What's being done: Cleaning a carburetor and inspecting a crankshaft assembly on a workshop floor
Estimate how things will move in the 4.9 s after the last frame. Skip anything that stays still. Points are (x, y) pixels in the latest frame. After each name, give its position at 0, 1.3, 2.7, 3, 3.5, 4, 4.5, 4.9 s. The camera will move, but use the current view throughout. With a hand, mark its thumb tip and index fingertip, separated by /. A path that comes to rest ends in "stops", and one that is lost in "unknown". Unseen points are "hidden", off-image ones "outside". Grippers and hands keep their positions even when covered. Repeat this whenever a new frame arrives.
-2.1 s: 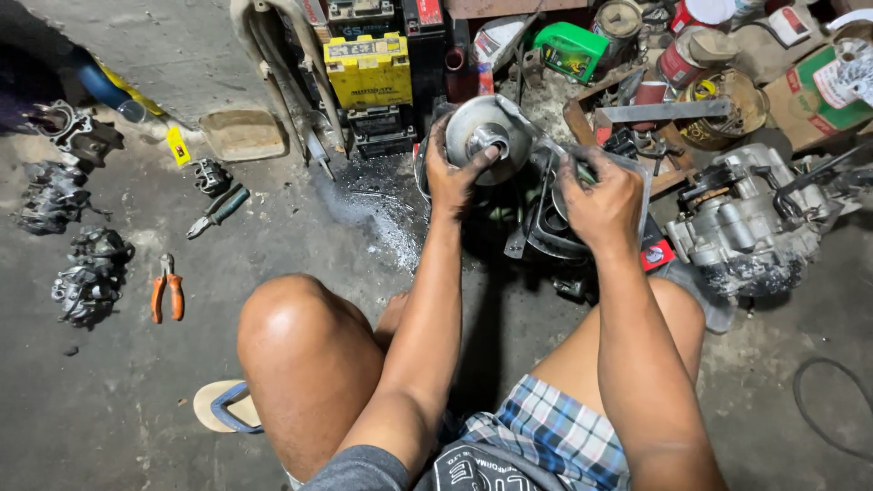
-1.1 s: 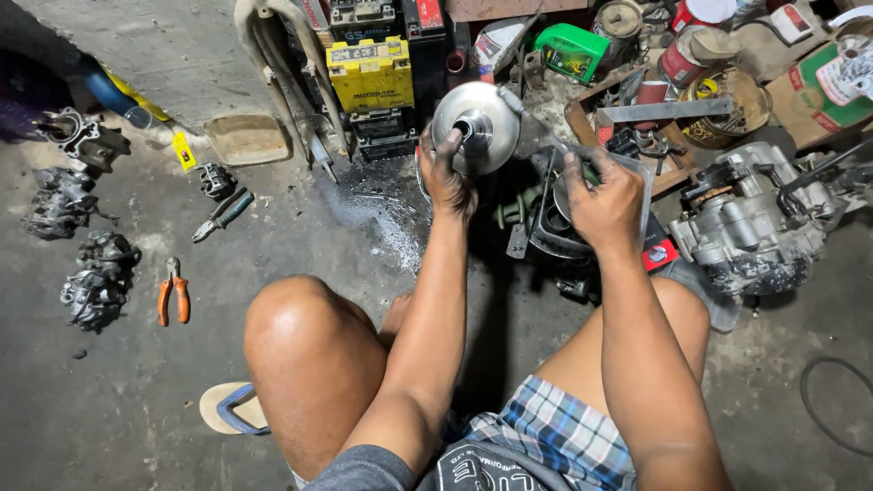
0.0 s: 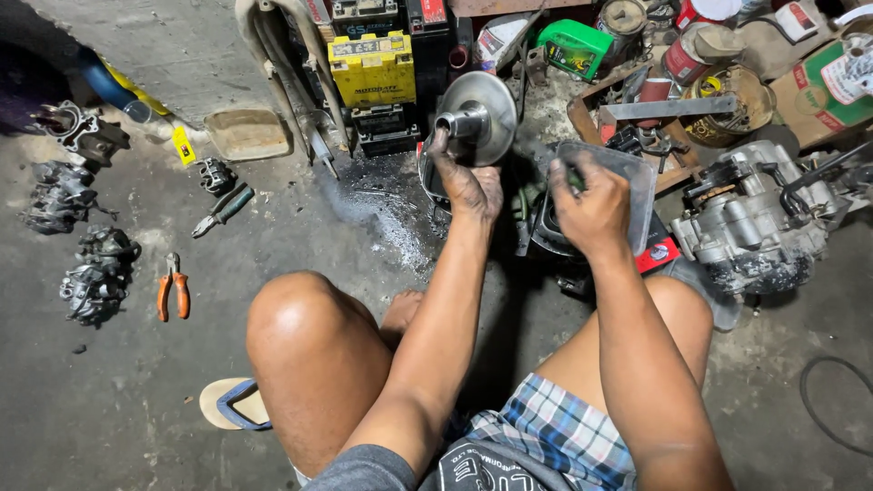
metal pulley half with shaft: (476, 120) (480, 111) (477, 98) (474, 98) (477, 97) (479, 91) stops
small green-handled cleaning brush: (551, 147) (549, 146) (525, 148) (521, 154) (521, 154) (521, 151) (540, 166) (525, 185)
left hand: (437, 129)/(456, 115) (458, 124)/(475, 114) (441, 118)/(466, 107) (435, 121)/(463, 112) (439, 121)/(464, 111) (444, 113)/(464, 115) (440, 118)/(468, 111) (449, 118)/(472, 104)
right hand: (563, 166)/(561, 167) (564, 161)/(556, 162) (551, 173)/(546, 177) (547, 179)/(543, 182) (546, 179)/(544, 183) (545, 177)/(543, 182) (550, 178)/(553, 172) (532, 197)/(533, 189)

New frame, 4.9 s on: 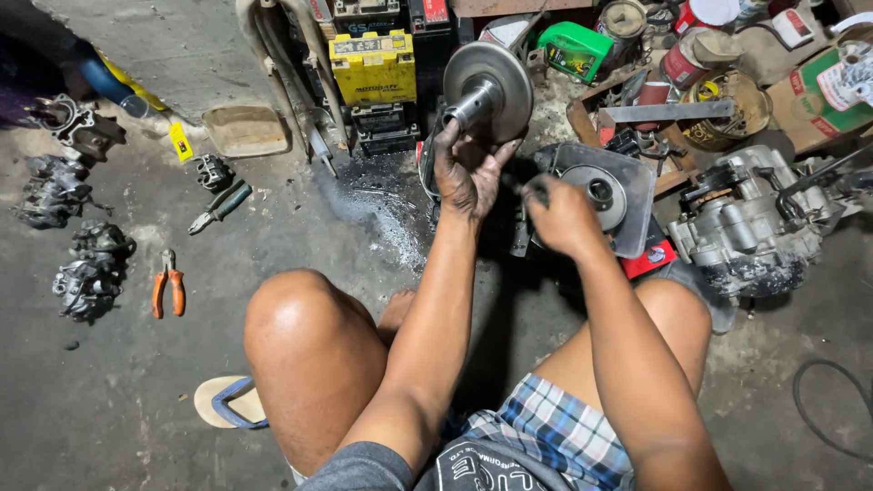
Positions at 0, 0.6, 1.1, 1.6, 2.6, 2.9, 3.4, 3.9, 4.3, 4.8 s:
small green-handled cleaning brush: (524, 188) (536, 151) (532, 154) (517, 162) (516, 163) (509, 164) (507, 166) (582, 161) (534, 179) (568, 129)
left hand: (450, 120)/(473, 106) (459, 115)/(448, 108) (460, 114)/(449, 118) (441, 119)/(460, 114) (447, 116)/(488, 112) (444, 121)/(473, 113) (444, 121)/(470, 112) (451, 131)/(476, 101) (444, 122)/(483, 114) (433, 120)/(472, 109)
right hand: (531, 200)/(532, 191) (557, 175)/(558, 169) (556, 177)/(555, 172) (544, 185)/(542, 181) (538, 184)/(536, 180) (536, 190)/(534, 185) (534, 194)/(530, 187) (582, 170)/(583, 164) (536, 191)/(539, 187) (584, 159)/(577, 157)

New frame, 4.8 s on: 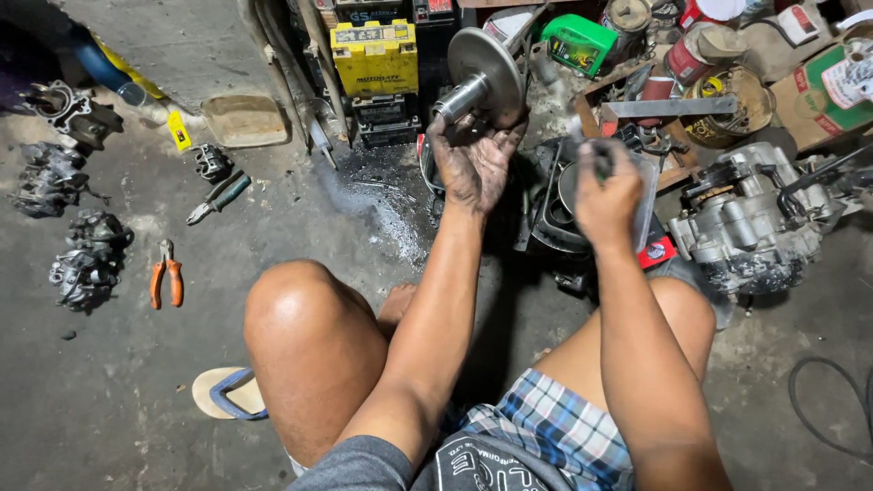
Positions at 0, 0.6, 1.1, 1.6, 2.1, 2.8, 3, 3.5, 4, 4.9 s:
metal pulley half with shaft: (484, 80) (495, 86) (488, 84) (471, 115) (467, 118) (475, 110) (459, 105) (490, 115) (483, 115) (468, 113)
small green-handled cleaning brush: (573, 120) (531, 138) (572, 119) (543, 155) (528, 178) (550, 134) (532, 156) (549, 132) (512, 174) (523, 174)
left hand: (435, 109)/(475, 98) (451, 113)/(483, 109) (434, 106)/(475, 101) (431, 107)/(474, 96) (447, 119)/(461, 108) (482, 132)/(469, 108) (475, 128)/(464, 103) (497, 137)/(490, 114) (492, 132)/(489, 109) (484, 121)/(489, 101)
right hand: (589, 151)/(582, 149) (553, 171)/(553, 163) (595, 151)/(585, 152) (550, 171)/(554, 166) (537, 191)/(544, 186) (569, 157)/(565, 151) (553, 174)/(554, 168) (563, 160)/(564, 151) (535, 195)/(535, 181) (554, 201)/(549, 190)

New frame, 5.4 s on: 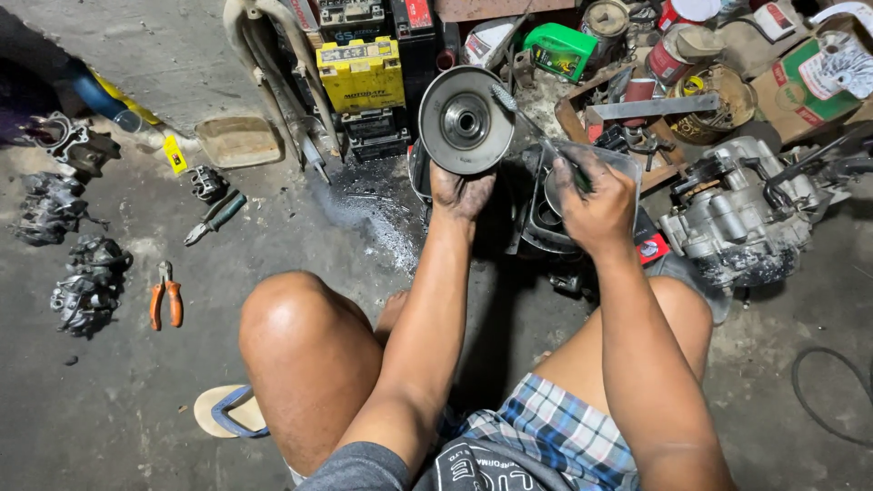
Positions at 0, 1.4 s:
metal pulley half with shaft: (467, 120) (495, 144)
small green-handled cleaning brush: (543, 138) (522, 173)
right hand: (562, 165)/(557, 152) (540, 185)/(549, 188)

